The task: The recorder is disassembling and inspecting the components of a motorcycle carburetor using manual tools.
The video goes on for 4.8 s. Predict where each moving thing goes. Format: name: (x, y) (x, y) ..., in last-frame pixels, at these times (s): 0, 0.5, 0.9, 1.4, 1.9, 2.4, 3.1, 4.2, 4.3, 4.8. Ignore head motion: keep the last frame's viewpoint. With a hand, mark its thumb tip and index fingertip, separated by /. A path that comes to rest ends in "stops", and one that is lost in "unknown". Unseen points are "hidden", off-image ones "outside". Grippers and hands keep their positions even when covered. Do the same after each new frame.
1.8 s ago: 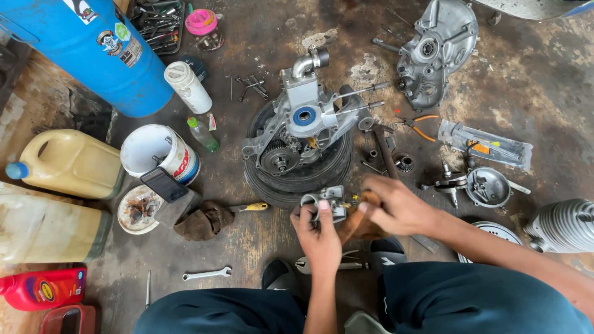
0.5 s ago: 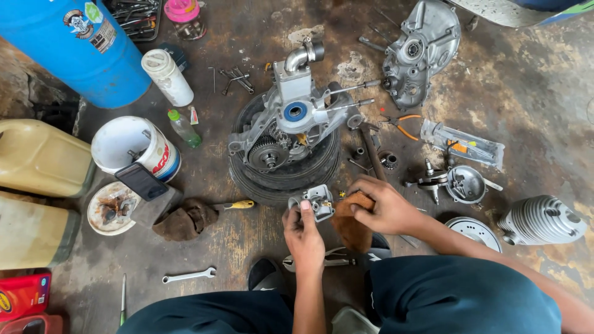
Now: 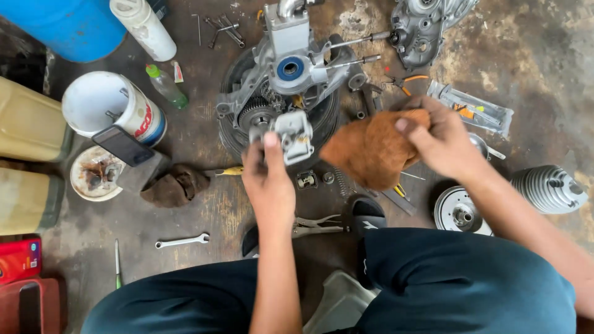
silver carburetor body: (288, 137) (314, 48) (272, 122) (258, 142) (259, 158) (261, 161) (267, 155) (275, 142) stops
orange-brown rag: (373, 148) (421, 107) (396, 108) (344, 110) (348, 147) (439, 84) (391, 123) stops
left hand: (272, 137)/(282, 139) (336, 56)/(299, 57) (280, 112)/(264, 114) (255, 129)/(250, 139) (254, 147)/(252, 163) (246, 143)/(254, 162) (263, 145)/(261, 155) (280, 154)/(259, 137) (279, 154)/(261, 141) (276, 157)/(261, 152)
right hand: (402, 124)/(397, 115) (452, 54)/(461, 64) (408, 86)/(409, 68) (348, 125)/(354, 110) (349, 127)/(363, 115) (475, 75)/(474, 64) (289, 159)/(292, 146) (285, 160)/(288, 155) stops

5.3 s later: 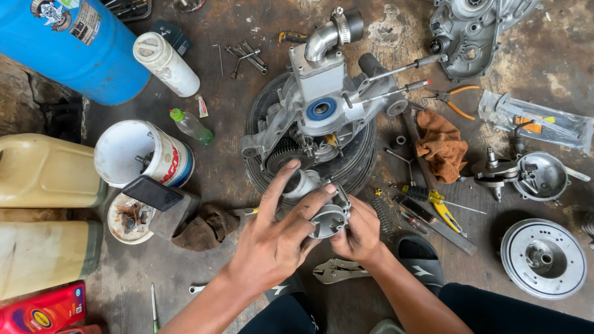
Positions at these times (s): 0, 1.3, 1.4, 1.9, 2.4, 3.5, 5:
silver carburetor body: (319, 206) (322, 194) (322, 196) (312, 192) (326, 185) (325, 186) (331, 190)
left hand: (321, 227)/(303, 223) (310, 233)/(274, 173) (310, 221)/(272, 157) (297, 213)/(297, 202) (309, 215)/(298, 180) (306, 210)/(302, 188) (323, 219)/(308, 183)
right hand: (328, 223)/(331, 208) (317, 233)/(348, 170) (316, 233)/(348, 170) (310, 230)/(341, 163) (324, 224)/(351, 160) (322, 228)/(351, 162) (320, 228)/(355, 165)

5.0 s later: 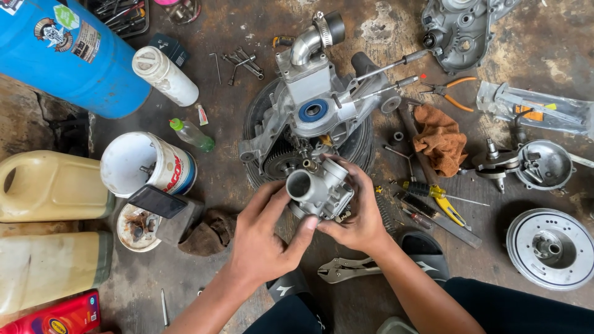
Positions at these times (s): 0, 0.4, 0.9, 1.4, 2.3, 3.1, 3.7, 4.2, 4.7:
silver carburetor body: (320, 189) (323, 194) (300, 205) (313, 196) (325, 212) (299, 203) stops
yellow utility knife: (448, 207) (448, 207) (448, 207) (431, 190) (440, 170) (398, 233) (379, 252) (376, 256) (377, 260)
left hand: (312, 218)/(296, 183) (316, 225)/(299, 187) (315, 214)/(296, 164) (330, 199)/(309, 165) (348, 247)/(321, 169) (337, 241)/(281, 161) (339, 244)/(287, 162) stops
right hand: (313, 227)/(343, 163) (315, 231)/(345, 165) (310, 243)/(321, 173) (436, 199)/(442, 198) (434, 180)/(452, 167) (374, 224)/(379, 204) (339, 233)/(351, 218) stops

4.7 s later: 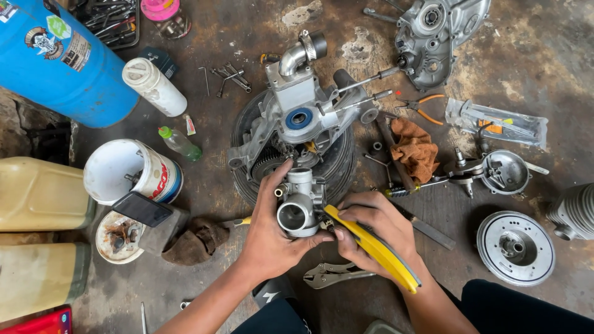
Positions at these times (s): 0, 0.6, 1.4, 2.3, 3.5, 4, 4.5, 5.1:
yellow utility knife: (373, 248) (379, 246) (388, 234) (416, 247) (392, 253) (391, 248) (389, 251) (381, 251)
right hand: (334, 227)/(344, 212) (337, 223)/(351, 208) (343, 220)/(357, 207) (359, 229)/(378, 212) (338, 229)/(353, 217) (334, 226)/(350, 212) (336, 227)/(353, 216) (331, 227)/(347, 214)

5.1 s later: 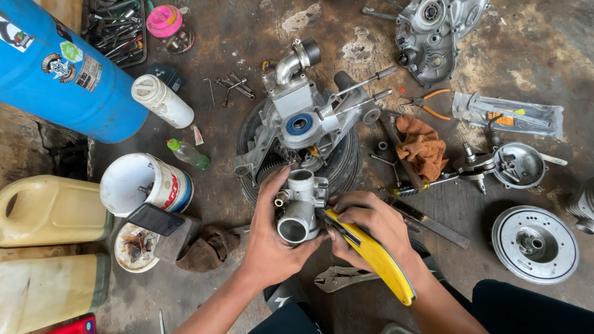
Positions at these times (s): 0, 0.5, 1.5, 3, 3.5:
silver carburetor body: (301, 205) (298, 204) (294, 204) (291, 197) (291, 197)
yellow utility knife: (373, 253) (390, 252) (385, 252) (373, 246) (377, 249)
right hand: (330, 229)/(344, 215) (339, 228)/(360, 212) (334, 231)/(351, 215) (327, 228)/(342, 212) (331, 233)/(345, 216)

